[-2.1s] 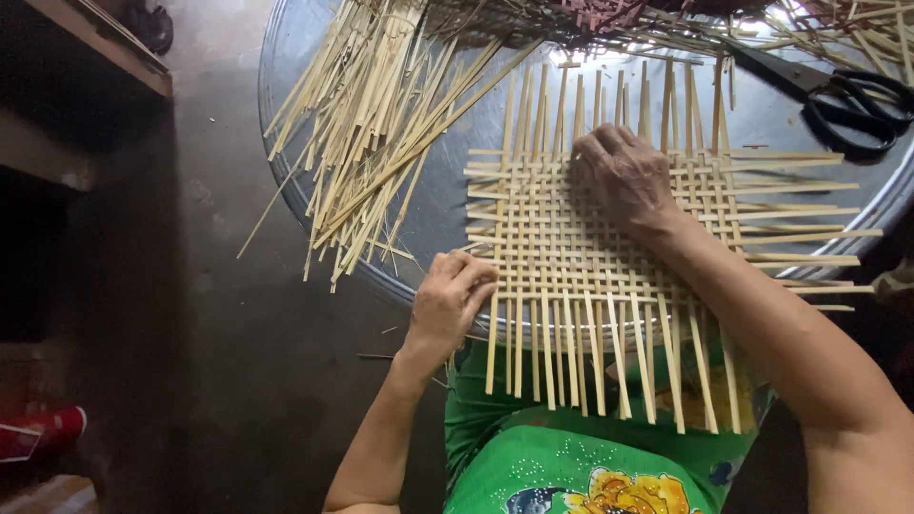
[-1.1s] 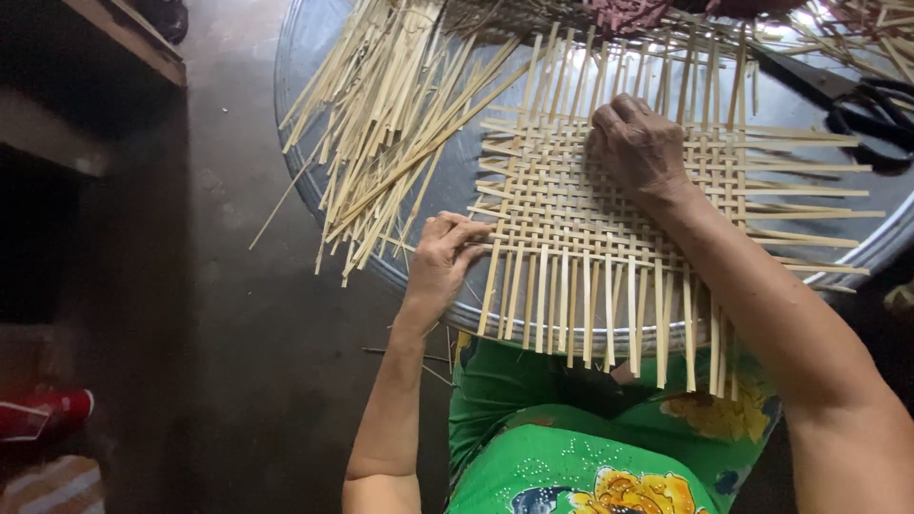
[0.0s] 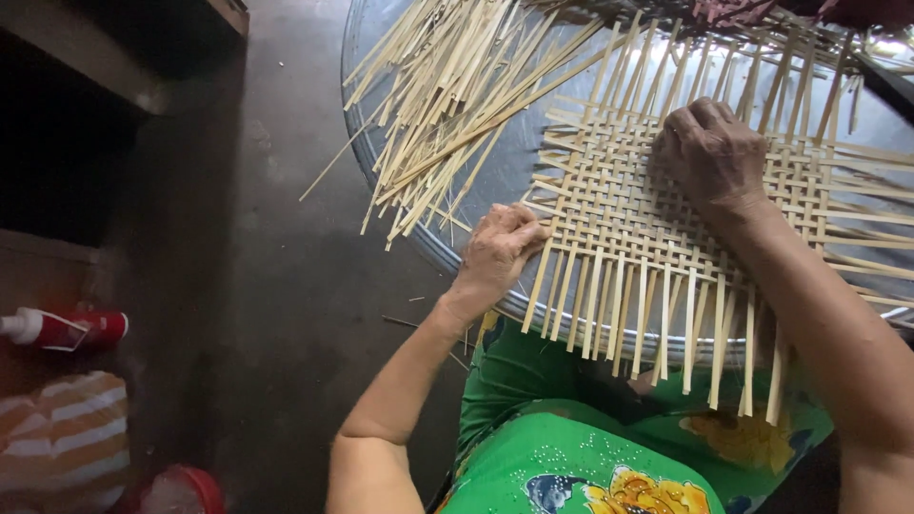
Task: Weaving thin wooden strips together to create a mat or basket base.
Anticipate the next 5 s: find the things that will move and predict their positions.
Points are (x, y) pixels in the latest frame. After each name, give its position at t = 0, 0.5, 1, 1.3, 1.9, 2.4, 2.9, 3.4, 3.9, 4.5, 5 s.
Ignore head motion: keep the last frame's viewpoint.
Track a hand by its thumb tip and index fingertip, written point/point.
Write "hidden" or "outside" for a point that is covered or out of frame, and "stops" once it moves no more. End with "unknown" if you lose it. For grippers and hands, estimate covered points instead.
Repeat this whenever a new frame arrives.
single thin bamboo strip: hidden hidden hidden (541, 20) (725, 149) (681, 168) (781, 84) (738, 114) (747, 116) (762, 115) (760, 119)
left hand: (543, 244)/(542, 239) (450, 124)/(457, 109) (458, 102)/(455, 96) (447, 89)/(461, 84) (528, 171)/(545, 159) (492, 157)/(489, 157) (588, 87)/(593, 83) (585, 65)/(620, 38) (635, 12)/(647, 15) (624, 31)/(640, 8) (625, 24)/(626, 18)
right hand: (667, 126)/(676, 127) (670, 144)/(676, 130) (670, 224)/(661, 210) (670, 246)/(661, 221) (691, 164)/(694, 129) (693, 178)/(707, 187) (803, 115)/(797, 124) (765, 149)/(762, 147) (771, 150)/(765, 151) stops

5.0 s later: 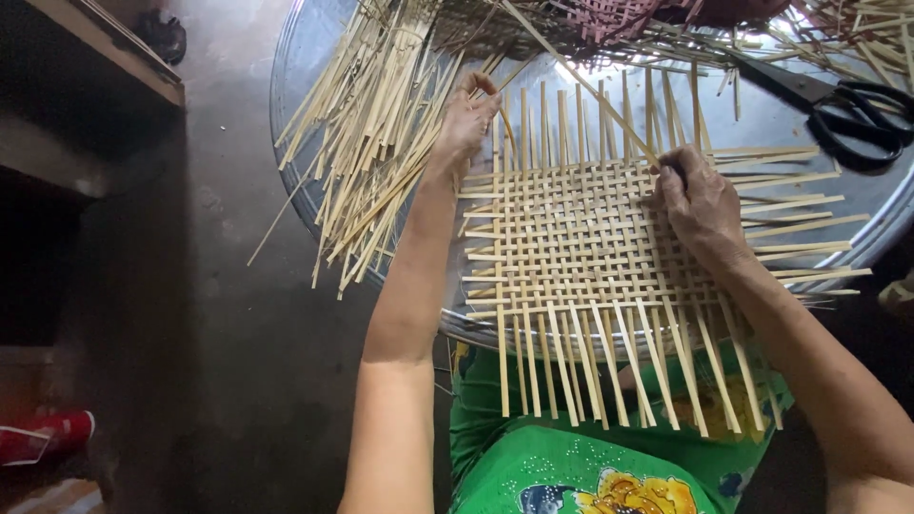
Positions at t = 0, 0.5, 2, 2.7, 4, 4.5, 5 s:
single thin bamboo strip: (640, 146) (644, 141) (632, 131) (618, 134) (631, 135) (633, 140) (635, 152)
left hand: (498, 95)/(496, 91) (517, 87)/(512, 77) (485, 125)/(480, 125) (554, 182)/(540, 127) (433, 175)/(439, 160) (525, 113)/(503, 65) (523, 105)/(509, 92)
right hand: (663, 167)/(659, 169) (661, 162)/(657, 168) (639, 127)/(637, 135) (644, 138)/(634, 134) (611, 215)/(592, 193) (641, 169)/(630, 151) (657, 153)/(655, 139)

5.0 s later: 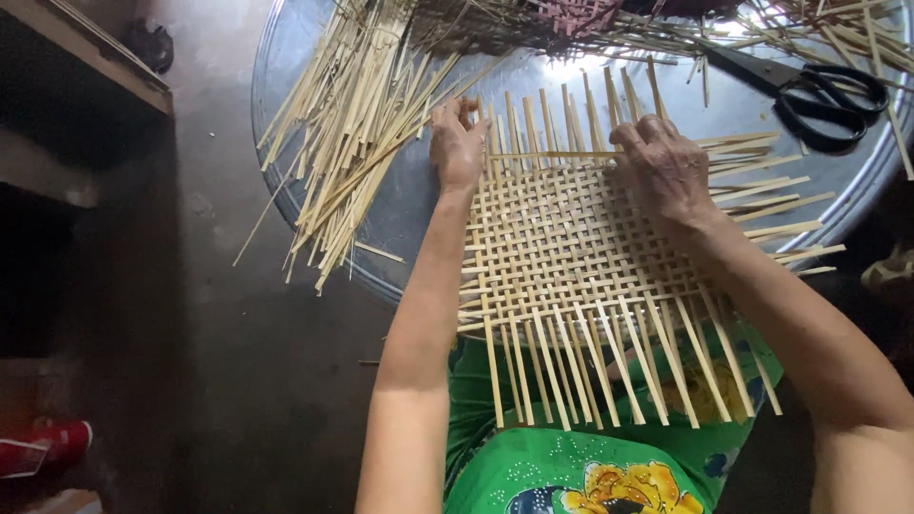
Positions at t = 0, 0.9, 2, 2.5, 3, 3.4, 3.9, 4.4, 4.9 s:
single thin bamboo strip: (603, 154) hidden (613, 104) (586, 104) (589, 103) (586, 101) (588, 100) (602, 104) (555, 93)
left hand: (488, 118)/(472, 108) (486, 119)/(473, 132) (485, 161)/(482, 142) (528, 189)/(493, 152) (526, 190)/(493, 152) (527, 192)/(496, 159) (526, 193)/(496, 163) (507, 161)/(525, 147) (511, 149)/(507, 150)

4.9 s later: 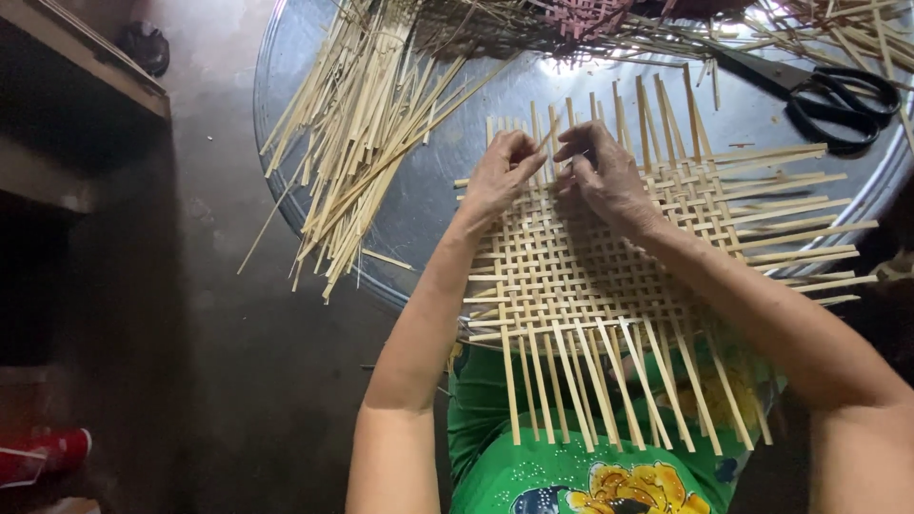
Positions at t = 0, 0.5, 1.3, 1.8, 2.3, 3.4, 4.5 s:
single thin bamboo strip: (597, 101) (552, 87) (559, 100) (641, 142) (642, 146) (575, 85) (655, 131)
left hand: (543, 155)/(537, 155) (529, 141)/(529, 145) (527, 157)/(524, 145) (492, 135)/(498, 121) (546, 149)/(560, 132) (549, 141)/(548, 139) (534, 158)/(538, 143)
right hand: (576, 158)/(558, 143) (537, 126)/(547, 139) (536, 150)/(532, 147) (542, 188)/(550, 172) (575, 178)/(579, 173) (550, 121)/(566, 143) (563, 158)/(560, 155)

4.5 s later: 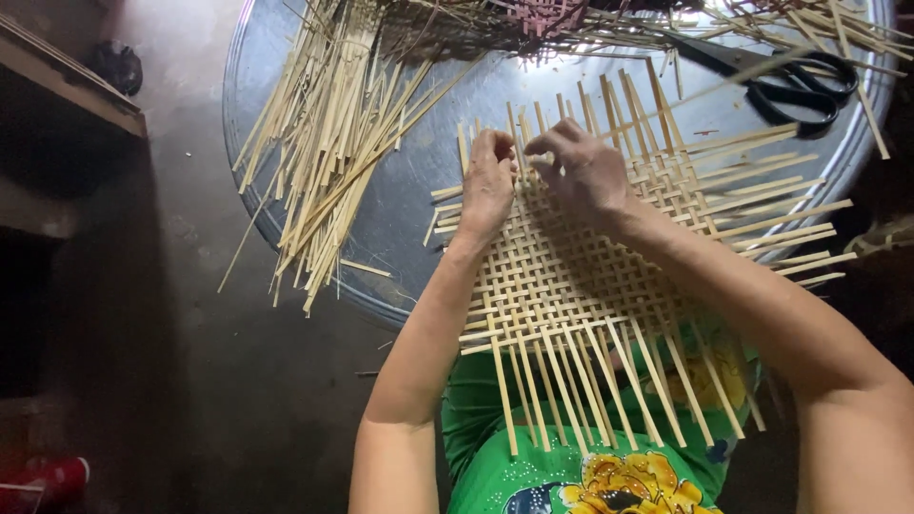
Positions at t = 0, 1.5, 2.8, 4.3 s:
single thin bamboo strip: (628, 126) (604, 103) (624, 158) (619, 98)
left hand: (508, 160)/(512, 144) (550, 154)/(545, 152) (540, 173)/(544, 164) (566, 152)/(574, 145)
right hand: (538, 159)/(535, 155) (551, 149)/(555, 154) (571, 186)/(572, 162) (563, 134)/(582, 143)

